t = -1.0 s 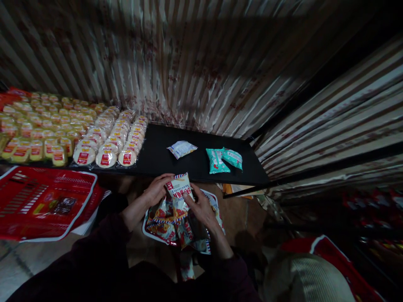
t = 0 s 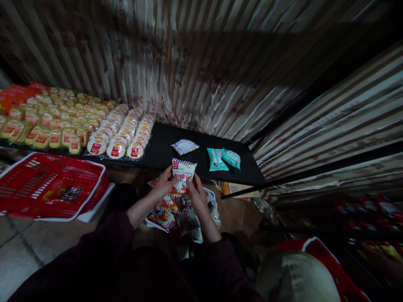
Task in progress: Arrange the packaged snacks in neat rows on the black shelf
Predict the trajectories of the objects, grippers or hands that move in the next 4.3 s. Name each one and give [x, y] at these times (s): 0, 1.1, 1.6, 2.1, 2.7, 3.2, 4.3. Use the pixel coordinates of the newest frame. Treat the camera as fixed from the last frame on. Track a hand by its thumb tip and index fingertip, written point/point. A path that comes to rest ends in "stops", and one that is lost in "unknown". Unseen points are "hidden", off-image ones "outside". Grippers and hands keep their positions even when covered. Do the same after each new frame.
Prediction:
white snack packet with striped edges: [182, 175] [185, 173] [185, 170] [185, 166] [175, 161] [173, 153] [169, 129]
left hand: [183, 177]/[177, 167] [184, 174]/[178, 168] [181, 170]/[177, 165] [180, 166]/[180, 164] unknown
right hand: [190, 179]/[192, 171] [193, 175]/[193, 169] [192, 171]/[192, 167] [192, 168]/[192, 162] [184, 170]/[183, 161] [175, 162]/[181, 151] [168, 135]/[174, 130]

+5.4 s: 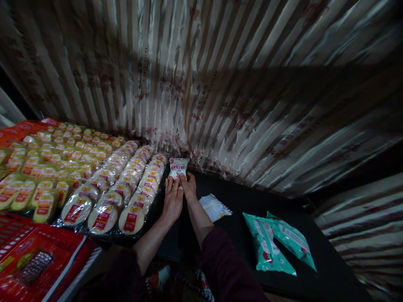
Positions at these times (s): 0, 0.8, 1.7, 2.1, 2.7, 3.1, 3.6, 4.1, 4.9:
white snack packet with striped edges: [214, 207] [214, 207] [214, 207] [214, 207] [214, 207] [213, 211] [216, 214] [208, 217] [215, 281]
left hand: [181, 187]/[179, 178] [177, 183]/[176, 176] [197, 267]/[204, 260] outside [197, 277]/[199, 244] [207, 235]/[213, 211] [203, 223]/[208, 206] [206, 232]/[201, 214] outside/[215, 262]
right hand: [182, 173]/[185, 172] [180, 171]/[183, 169] [261, 267]/[253, 247] outside [229, 285]/[223, 260] [232, 219]/[228, 203] [233, 227]/[227, 213] [230, 235]/[235, 220] [245, 275]/[253, 239]

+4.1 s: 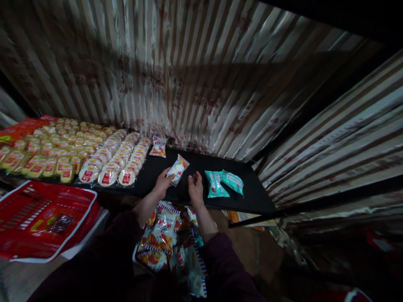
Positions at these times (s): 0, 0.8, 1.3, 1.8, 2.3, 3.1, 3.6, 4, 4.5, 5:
white snack packet with striped edges: [178, 169] [176, 191] [177, 195] [173, 195] [175, 197] [178, 188] [171, 189] [169, 187] [164, 176] [167, 168]
left hand: [175, 176]/[174, 168] [176, 195]/[177, 184] [172, 188]/[172, 174] [172, 188]/[172, 186] [170, 188]/[172, 187] [182, 198]/[179, 189] [169, 191]/[175, 190] [166, 188]/[172, 187] [162, 177]/[163, 173] [158, 174]/[161, 168]
right hand: [190, 176]/[196, 171] [187, 182]/[198, 172] [186, 192]/[187, 193] [183, 196]/[182, 196] [182, 196]/[179, 193] [192, 193]/[184, 185] [180, 196]/[183, 186] [178, 195]/[181, 186] [170, 184]/[172, 176] [167, 177]/[171, 170]

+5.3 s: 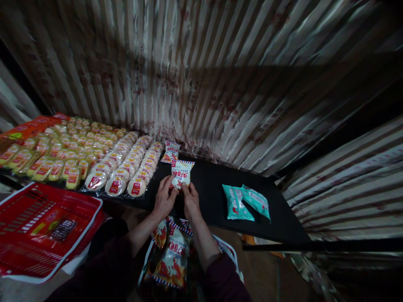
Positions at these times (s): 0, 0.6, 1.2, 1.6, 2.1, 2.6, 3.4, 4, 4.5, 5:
white snack packet with striped edges: [181, 175] [175, 162] [171, 159] [171, 158] [169, 156] [167, 163] stops
white snack packet with striped edges: [174, 254] [174, 254] [174, 254] [174, 254] [174, 254] [174, 254] [174, 241] [174, 244] [176, 234] [178, 232]
left hand: [174, 187]/[175, 176] [171, 174]/[171, 162] [171, 172]/[174, 164] [170, 172]/[173, 163] [169, 170]/[170, 159] [175, 181]/[179, 172] [172, 265]/[168, 240] [171, 261]/[168, 238] [172, 253]/[172, 230] [175, 239]/[177, 231]
right hand: [183, 183]/[183, 178] [178, 168]/[179, 165] [176, 166]/[178, 166] [177, 158]/[181, 156] [173, 158]/[175, 157] [186, 179]/[187, 174] [196, 251]/[192, 240] [189, 247]/[185, 235] [188, 243]/[186, 230] [190, 241]/[187, 227]

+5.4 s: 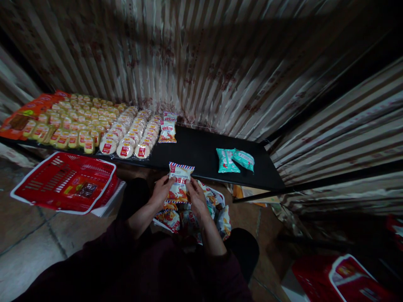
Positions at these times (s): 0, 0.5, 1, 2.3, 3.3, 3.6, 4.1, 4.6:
white snack packet with striped edges: [179, 182] [180, 177] [186, 173] [170, 173] [173, 165] [177, 162] [173, 159] [171, 151]
left hand: [178, 177]/[177, 177] [177, 172]/[176, 172] [178, 180]/[182, 173] [167, 171]/[171, 168] [166, 165]/[170, 160] [172, 170]/[172, 160] [168, 168]/[169, 157] [165, 160]/[167, 150]
right hand: [188, 181]/[186, 176] [185, 184]/[186, 176] [189, 180]/[192, 173] [178, 182]/[178, 173] [172, 177]/[179, 164] [181, 173]/[183, 164] [178, 169]/[180, 162] [174, 159]/[177, 154]

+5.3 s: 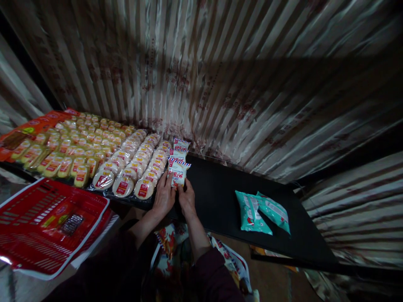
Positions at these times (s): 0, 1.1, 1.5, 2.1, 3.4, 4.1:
left hand: [173, 187]/[173, 173] [182, 178]/[178, 164] [182, 174]/[178, 161] [181, 176]/[180, 165] [178, 216]/[184, 205] [190, 280]/[196, 270]
right hand: [179, 184]/[182, 176] [194, 154]/[188, 153] [196, 154]/[187, 155] [194, 149]/[187, 149] [223, 197]/[209, 193] outside/[258, 286]

